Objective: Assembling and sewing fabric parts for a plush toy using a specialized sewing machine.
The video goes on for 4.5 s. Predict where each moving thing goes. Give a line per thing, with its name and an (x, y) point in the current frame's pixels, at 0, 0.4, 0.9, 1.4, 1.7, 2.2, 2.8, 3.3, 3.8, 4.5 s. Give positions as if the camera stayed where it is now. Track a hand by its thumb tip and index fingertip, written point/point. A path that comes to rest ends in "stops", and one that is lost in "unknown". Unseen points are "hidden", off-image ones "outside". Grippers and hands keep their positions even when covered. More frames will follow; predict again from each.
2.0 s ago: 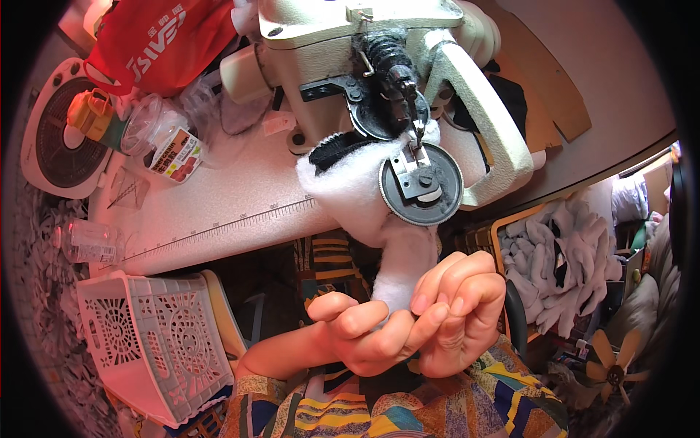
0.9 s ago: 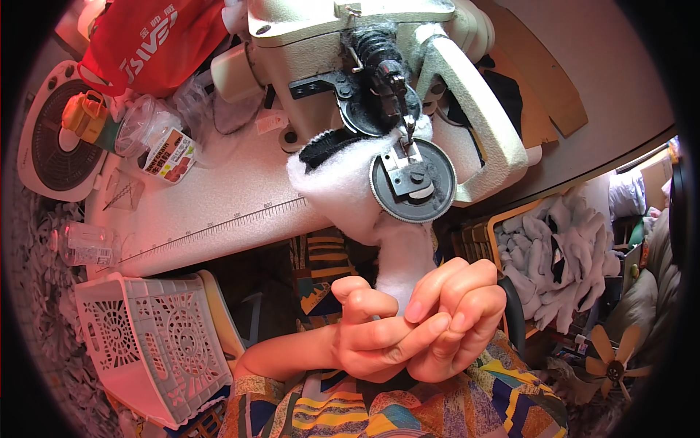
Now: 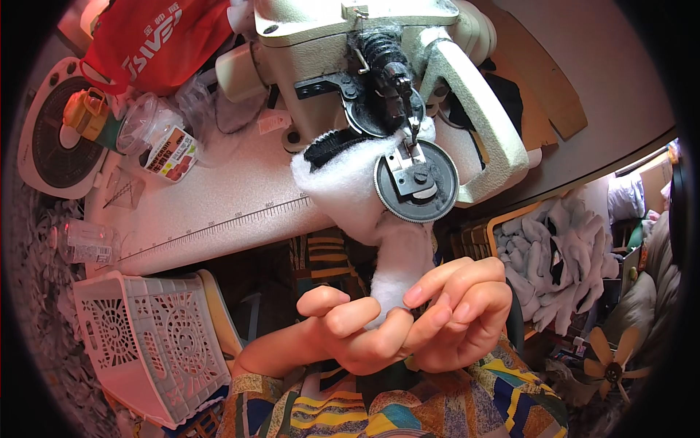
left hand: (414, 317)/(435, 305) (422, 324)/(445, 313) (415, 332)/(442, 317) (417, 331)/(446, 320) (417, 344)/(447, 314) (418, 348)/(446, 315) (414, 350)/(443, 321) (403, 318)/(401, 313) (408, 324)/(406, 314) (401, 329)/(401, 325)
right hand: (431, 320)/(451, 308) (442, 319)/(457, 312) (443, 321)/(456, 318) (440, 318)/(451, 326) (438, 320)/(451, 325) (442, 325)/(455, 323) (461, 328)/(461, 316) (433, 346)/(457, 319) (485, 337)/(493, 286) (465, 327)/(458, 286)

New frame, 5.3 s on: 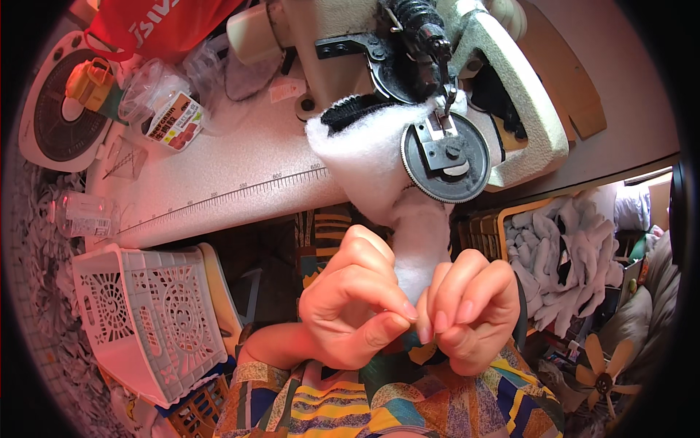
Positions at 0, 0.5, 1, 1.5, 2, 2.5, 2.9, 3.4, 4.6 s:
left hand: (410, 321)/(407, 307) (412, 309)/(419, 299) (383, 268)/(383, 247) (365, 187)/(359, 129) (348, 193)/(334, 141) (370, 185)/(344, 151) (355, 173)/(342, 147) (351, 152)/(347, 144) (363, 162)/(351, 149)
right hand: (432, 341)/(458, 308) (410, 307)/(427, 290) (421, 289)/(434, 279) (389, 246)/(438, 193) (400, 242)/(398, 205) (401, 233)/(394, 200) (414, 240)/(401, 196) (391, 240)/(391, 202) (400, 228)/(396, 192)

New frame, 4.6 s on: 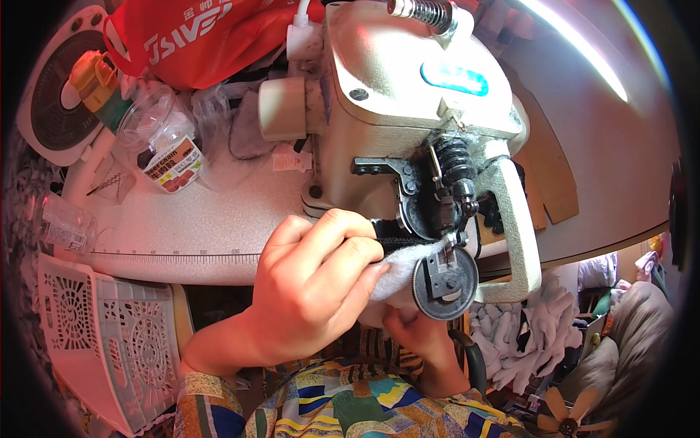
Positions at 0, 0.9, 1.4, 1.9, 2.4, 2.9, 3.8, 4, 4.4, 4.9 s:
white plush fabric piece with black cuff: (396, 274) (404, 283) (375, 289) (382, 289) (385, 296) (387, 299) (359, 333) (326, 357) (299, 345) (299, 338)
left hand: (375, 267)/(372, 261) (401, 260)/(388, 278) (355, 278)/(346, 227) (369, 257)/(378, 266) (381, 256)/(395, 264) (373, 257)/(387, 262) (341, 386)/(291, 328) (333, 378)/(286, 314) (306, 353)/(323, 343) (315, 388)/(270, 344)
right hand: (384, 310)/(386, 280) (399, 310)/(420, 273) (365, 332)/(378, 281) (402, 305)/(434, 259) (425, 295)/(454, 259) (453, 283)/(483, 247) (367, 363)/(366, 360) (340, 396)/(347, 390) (340, 368)/(326, 359) (335, 391)/(333, 373)

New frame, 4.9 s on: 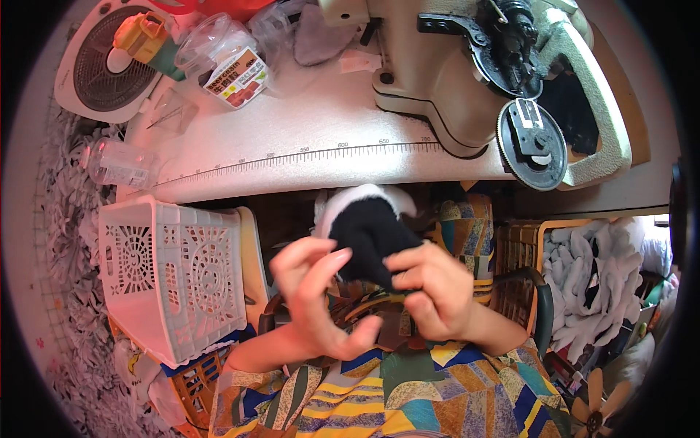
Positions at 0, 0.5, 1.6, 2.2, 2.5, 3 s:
white plush fabric piece with black cuff: (366, 230) (368, 234) (356, 236) (353, 242) (356, 246) (366, 246)
left hand: (377, 302)/(333, 238) (356, 264)/(332, 232) (332, 247)/(314, 228) (341, 265)/(309, 215) (371, 305)/(333, 280) (363, 273)/(325, 238)
right hand: (400, 301)/(400, 281) (369, 278)/(384, 235) (392, 234)/(380, 229) (403, 259)/(389, 204) (411, 253)/(414, 240) (393, 285)/(401, 256)

